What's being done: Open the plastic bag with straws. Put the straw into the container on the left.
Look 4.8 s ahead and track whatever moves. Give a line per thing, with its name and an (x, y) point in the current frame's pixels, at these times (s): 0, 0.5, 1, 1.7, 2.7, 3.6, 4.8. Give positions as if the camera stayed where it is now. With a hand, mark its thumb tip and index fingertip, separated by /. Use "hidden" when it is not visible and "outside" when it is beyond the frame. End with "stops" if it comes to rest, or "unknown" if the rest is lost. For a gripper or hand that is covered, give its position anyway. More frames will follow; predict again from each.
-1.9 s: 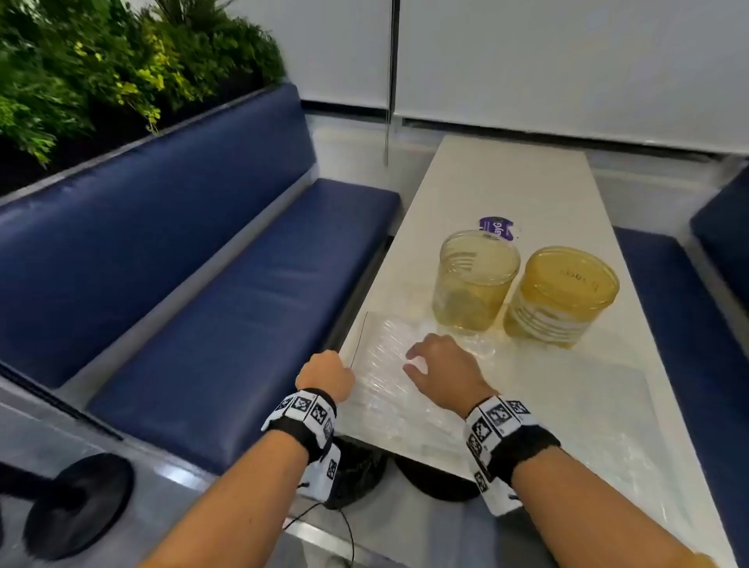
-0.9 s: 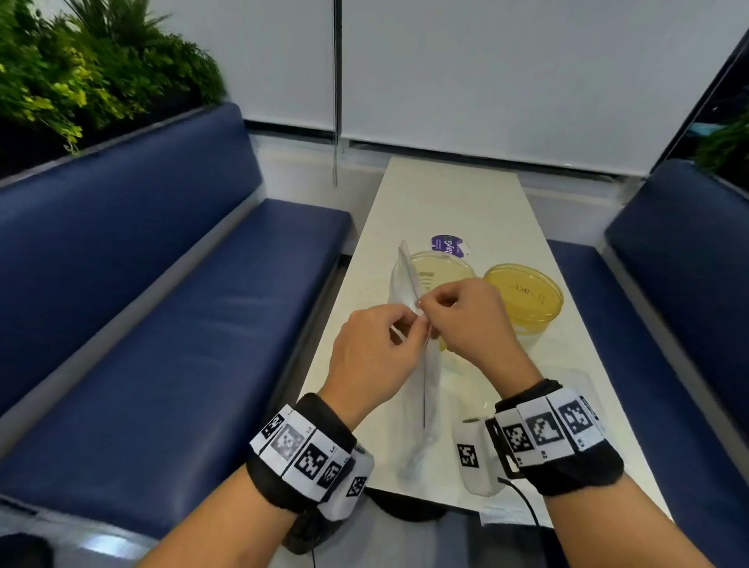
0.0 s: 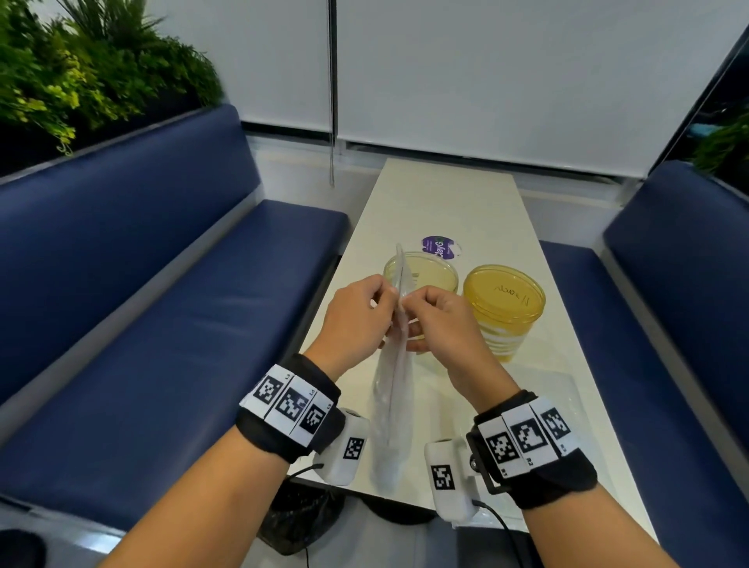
clear zip bag with blue seal: (393, 369) (399, 375) (399, 356) (389, 355) (395, 367) (410, 374) (386, 349)
left hand: (391, 286)/(397, 306) (381, 299)/(382, 315) (359, 287)/(357, 313) (345, 311)/(351, 279) (391, 324)/(417, 283) (424, 290)/(420, 279) (375, 311)/(388, 273)
right hand: (405, 299)/(397, 312) (416, 303)/(419, 317) (445, 304)/(449, 323) (481, 330)/(451, 303) (401, 345)/(413, 338) (398, 255)/(421, 249) (408, 263)/(441, 266)

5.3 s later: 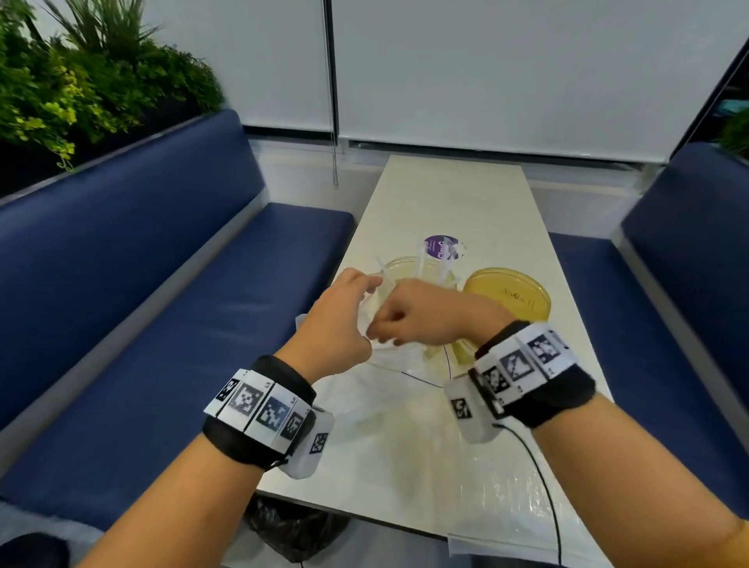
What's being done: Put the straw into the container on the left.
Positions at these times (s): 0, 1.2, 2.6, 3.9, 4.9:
clear zip bag with blue seal: (380, 363) (383, 392) (370, 370) (355, 368) (376, 406)
bunch of wrapped white straws: hidden (399, 333) (423, 254) (416, 275) hidden
left hand: (362, 340)/(379, 281) (423, 346)/(395, 317) (345, 327)/(366, 290) (352, 339)/(363, 275) (425, 393)/(399, 305)
right hand: (377, 331)/(378, 345) (386, 301)/(407, 308) (408, 225)/(431, 244) (358, 344)/(368, 358) (384, 328)/(411, 320)

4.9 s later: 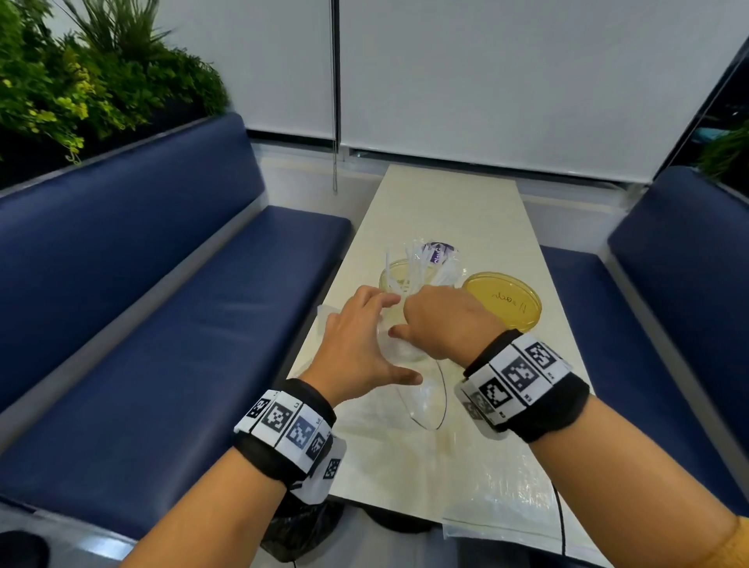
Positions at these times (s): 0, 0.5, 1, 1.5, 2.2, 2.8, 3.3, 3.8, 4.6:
clear zip bag with blue seal: (380, 392) (383, 378) (379, 376) (368, 370) (361, 361) (372, 352) (374, 345) (367, 360) (379, 368)
bunch of wrapped white straws: (396, 342) (414, 294) (385, 263) (452, 159) (424, 262) hidden hidden hidden hidden
left hand: (427, 381)/(403, 300) (401, 312)/(381, 321) (388, 291)/(384, 289) (384, 320)/(374, 300) (354, 314)/(363, 283) (353, 307)/(369, 274) (357, 317)/(376, 262) (364, 338)/(385, 279) (418, 330)/(395, 308)
right hand: (389, 320)/(414, 314) (411, 192)/(423, 238) (349, 268)/(366, 252) (441, 117)/(433, 144) (402, 236)/(437, 204) (396, 225)/(396, 222) (401, 273)/(420, 292) (379, 348)/(386, 345) (384, 275)/(413, 283)

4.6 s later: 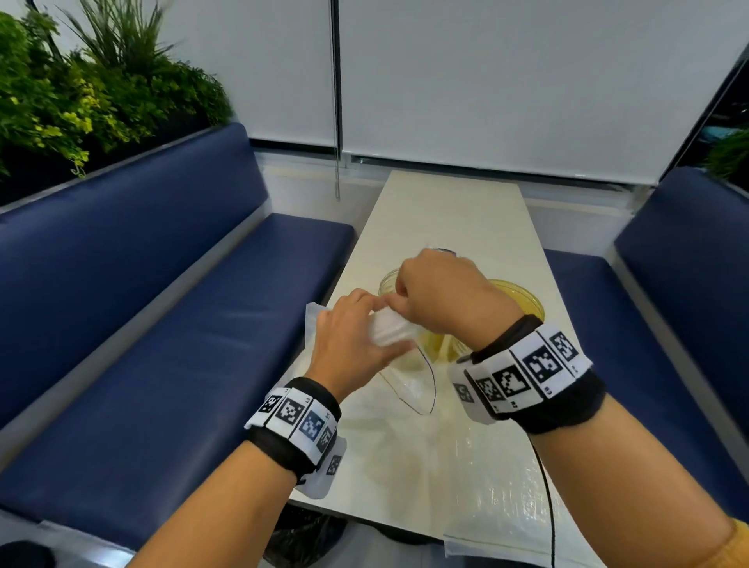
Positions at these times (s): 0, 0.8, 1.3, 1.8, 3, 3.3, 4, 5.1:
clear zip bag with blue seal: (377, 381) (373, 390) (359, 378) (367, 369) (372, 365) (366, 364) (368, 384) (366, 385)
bunch of wrapped white straws: (392, 326) (377, 268) (426, 228) (424, 273) hidden hidden hidden hidden
bunch of wrapped white straws: hidden hidden hidden hidden hidden hidden (392, 340) (370, 265)
left hand: (416, 341)/(393, 319) (384, 308)/(369, 322) (360, 319)/(363, 302) (359, 309)/(365, 291) (374, 337)/(384, 276) (363, 343)/(379, 279) (420, 384)/(391, 300) (371, 301)/(371, 308)
right hand: (380, 286)/(409, 294) (357, 250)/(369, 273) (417, 188)/(432, 213) (409, 232)/(441, 215) (367, 354)/(368, 342) (366, 355)/(383, 350) (383, 312)/(407, 317) (332, 268)/(333, 285)

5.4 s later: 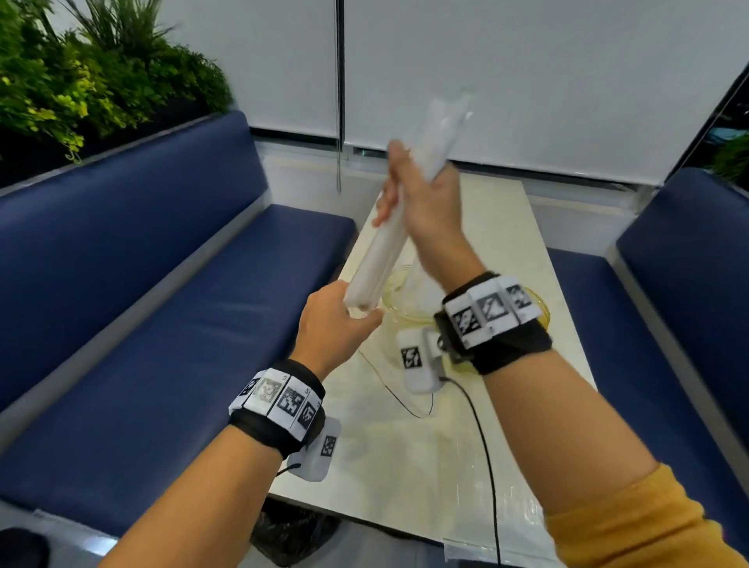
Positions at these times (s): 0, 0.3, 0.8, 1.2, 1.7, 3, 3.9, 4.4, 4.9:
clear zip bag with blue seal: (374, 381) (363, 362) (368, 352) (374, 347) (369, 373) (372, 394) (338, 358) (341, 346) (338, 347)
bunch of wrapped white straws: (406, 205) (451, 201) (427, 262) hidden hidden hidden hidden hidden hidden
bunch of wrapped white straws: hidden hidden hidden hidden hidden (373, 289) (440, 217) (421, 258) hidden
left hand: (379, 310)/(366, 310) (367, 308)/(364, 298) (362, 299)/(363, 284) (345, 325)/(369, 273) (351, 351)/(388, 286) (379, 302)/(354, 321) (316, 323)/(333, 295) (316, 305)/(332, 279) (313, 301)/(332, 276)
right hand: (388, 149)/(390, 186) (446, 144)/(439, 175) (416, 212)/(468, 178) (417, 232)/(420, 247) (354, 383)/(363, 347) (360, 203)/(364, 239) (431, 148)/(430, 174) (415, 200)/(453, 172) (398, 212)/(394, 210)

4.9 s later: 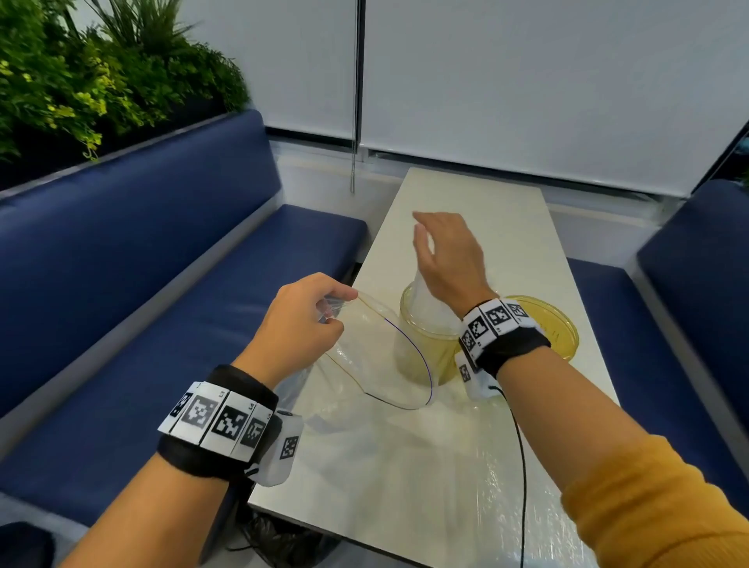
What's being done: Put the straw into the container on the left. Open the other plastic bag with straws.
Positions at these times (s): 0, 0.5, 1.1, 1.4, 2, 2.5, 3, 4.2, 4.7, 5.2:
clear zip bag with blue seal: (357, 365) (366, 364) (369, 375) (372, 393) (393, 425) (389, 426) (401, 443) (298, 398) (413, 435) (437, 496)
clear zip bag full of straws: (521, 486) (521, 486) (521, 486) (521, 486) (521, 486) (628, 519) (597, 401) (467, 429) (520, 351) (467, 427)
left hand: (333, 318)/(354, 291) (331, 334)/(368, 291) (342, 340)/(378, 301) (355, 348)/(386, 314) (439, 398)/(448, 354) (419, 438)/(409, 407) (504, 530)/(500, 397) (336, 405)/(327, 401) (445, 495)/(460, 466) (476, 553)/(485, 508)
right hand: (424, 226)/(419, 222) (445, 268)/(451, 260) (416, 266)/(414, 240) (446, 267)/(449, 249) (495, 439)/(507, 430) (626, 435)/(636, 466) (692, 359)/(679, 394) (573, 366)/(564, 378) (712, 254)/(707, 257) (565, 374)/(559, 382)

